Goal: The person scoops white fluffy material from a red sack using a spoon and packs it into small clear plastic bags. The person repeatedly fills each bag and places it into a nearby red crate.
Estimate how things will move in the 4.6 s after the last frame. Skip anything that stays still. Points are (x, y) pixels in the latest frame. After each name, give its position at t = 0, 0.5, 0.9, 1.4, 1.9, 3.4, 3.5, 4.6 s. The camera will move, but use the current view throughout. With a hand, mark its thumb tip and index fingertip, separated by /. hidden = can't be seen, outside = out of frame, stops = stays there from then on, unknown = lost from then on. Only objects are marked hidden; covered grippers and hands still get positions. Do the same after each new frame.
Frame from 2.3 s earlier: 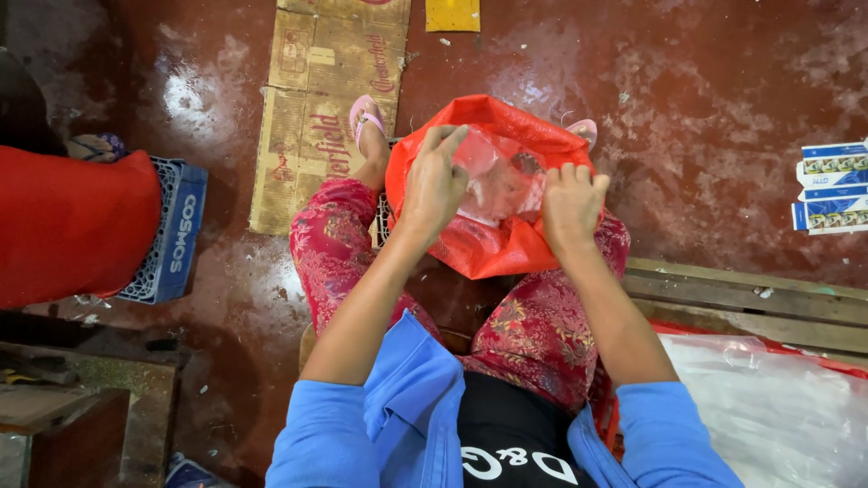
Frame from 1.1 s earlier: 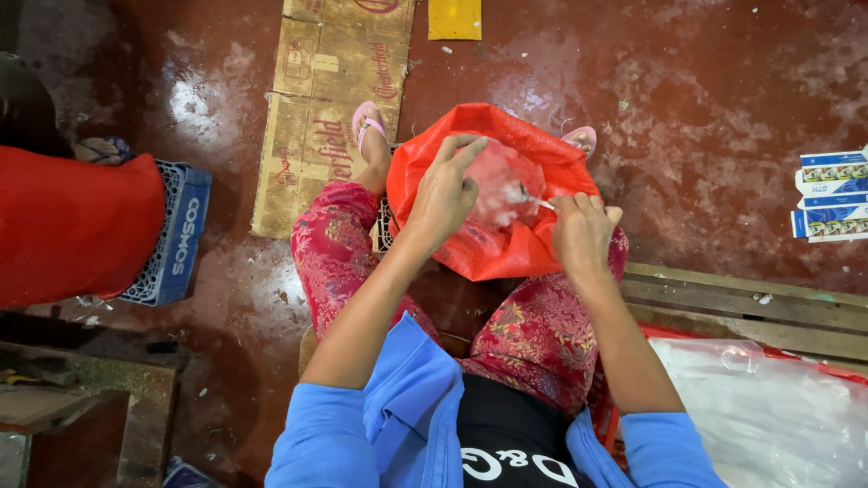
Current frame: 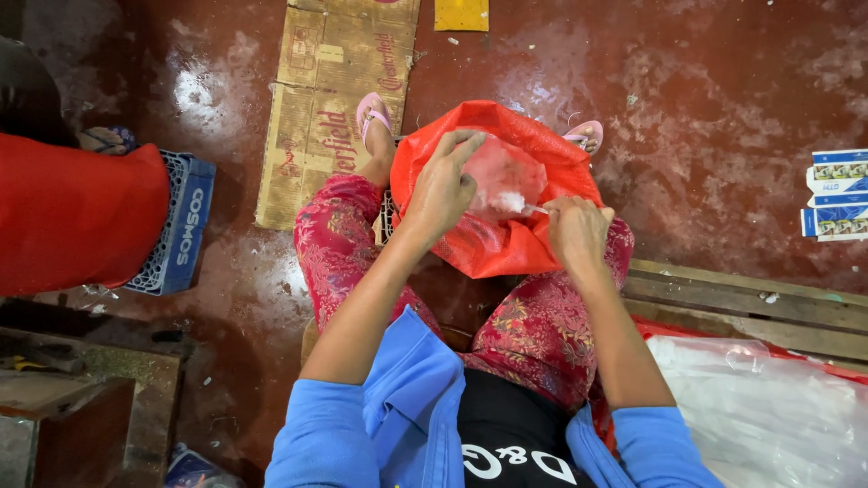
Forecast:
metal spoon: (529, 207) (560, 212) (565, 206) (523, 184) (534, 161) (547, 198) (563, 199) (544, 166)
small clear plastic bag: (486, 163) (496, 177) (504, 184) (506, 186) (487, 167) (486, 167) (493, 169) (485, 159)
left hand: (465, 184)/(485, 139) (477, 191)/(501, 152) (486, 193)/(510, 162) (488, 206)/(514, 163) (468, 184)/(491, 139) (470, 185)/(493, 139) (475, 187)/(498, 144) (465, 180)/(481, 131)
right hand: (551, 217)/(545, 215) (581, 216)/(587, 215) (597, 204)/(600, 214) (542, 176)/(549, 182) (575, 168)/(579, 181) (581, 217)/(569, 207) (602, 216)/(592, 207) (568, 192)/(567, 185)

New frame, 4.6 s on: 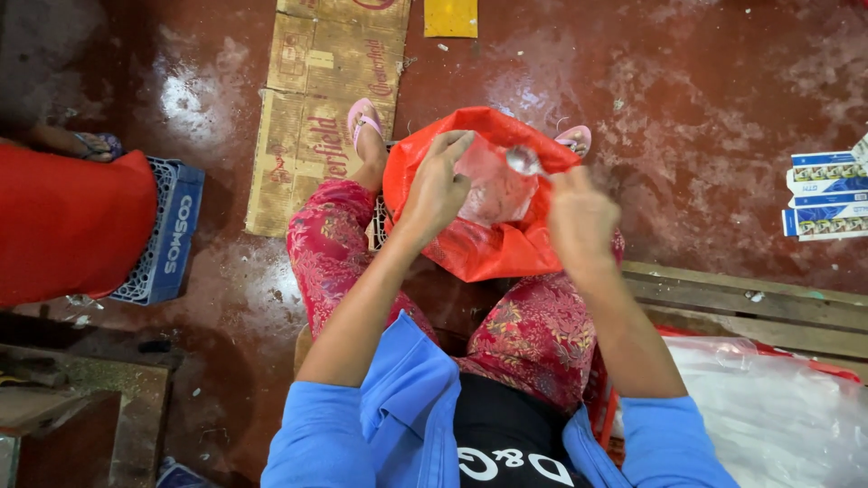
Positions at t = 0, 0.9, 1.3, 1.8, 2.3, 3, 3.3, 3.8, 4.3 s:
metal spoon: (537, 169) (523, 201) (518, 211) (532, 203) (541, 206) (495, 165) (543, 168) (528, 188) (520, 212)
left hand: (459, 183)/(475, 135) (457, 184)/(473, 137) (456, 190)/(473, 144) (455, 188)/(479, 149) (458, 193)/(482, 151) (463, 193)/(485, 152) (457, 185)/(474, 140) stops
right hand: (561, 194)/(560, 188) (515, 221)/(517, 217) (535, 220)/(527, 213) (555, 216)/(544, 210) (570, 218)/(566, 213) (508, 184)/(508, 182) (576, 195)/(569, 189) (536, 210)/(536, 199) (528, 224)/(518, 214)

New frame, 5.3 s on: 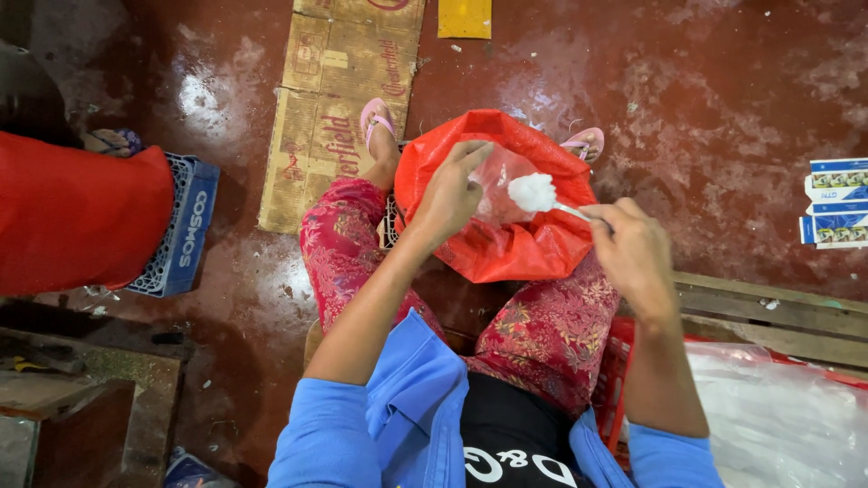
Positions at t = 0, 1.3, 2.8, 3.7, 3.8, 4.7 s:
metal spoon: (559, 206) (557, 174) (549, 205) (506, 170) (517, 175) (510, 208)
right hand: (593, 224)/(578, 213) (592, 199)/(589, 194) (580, 229)/(566, 213) (530, 196)/(525, 186) (552, 202)/(539, 187) (519, 215)/(518, 212)

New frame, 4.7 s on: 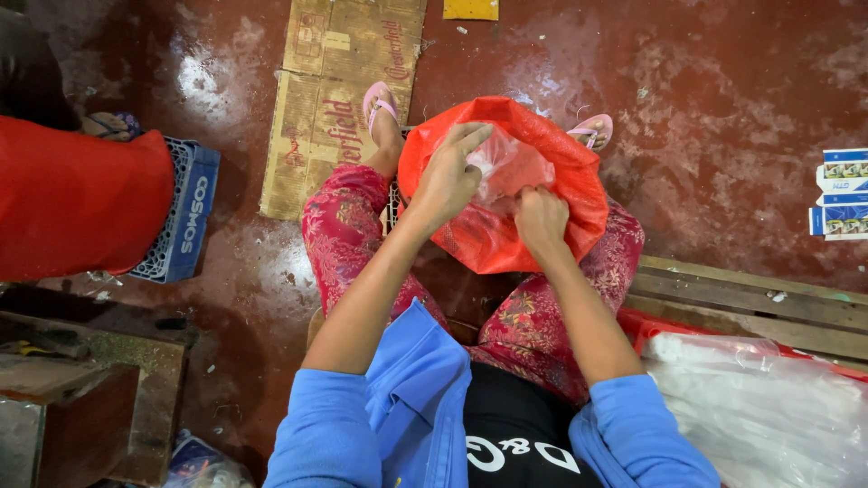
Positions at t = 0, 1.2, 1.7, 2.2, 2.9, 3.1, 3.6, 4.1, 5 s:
metal spoon: (515, 198) (535, 179) (519, 159) (572, 196) (546, 184) (551, 188) (549, 192) (547, 196) (538, 174)
small clear plastic bag: (488, 155) (502, 175) (496, 171) (489, 158) (490, 134) (493, 144) (499, 151) (502, 151) (509, 167)
left hand: (469, 176)/(493, 132) (483, 193)/(514, 150) (474, 183)/(499, 162) (475, 171)/(494, 134) (462, 149)/(491, 105) (466, 161)/(492, 116) (469, 168)/(497, 121) (479, 169)/(510, 125) (488, 189)/(518, 141)
right hand: (525, 206)/(524, 202) (554, 177)/(563, 179) (546, 172)/(550, 179) (603, 217)/(606, 210) (560, 205)/(565, 199) (557, 199)/(559, 195) (536, 213)/(532, 208) (569, 212)/(561, 204) (568, 183)/(563, 176)

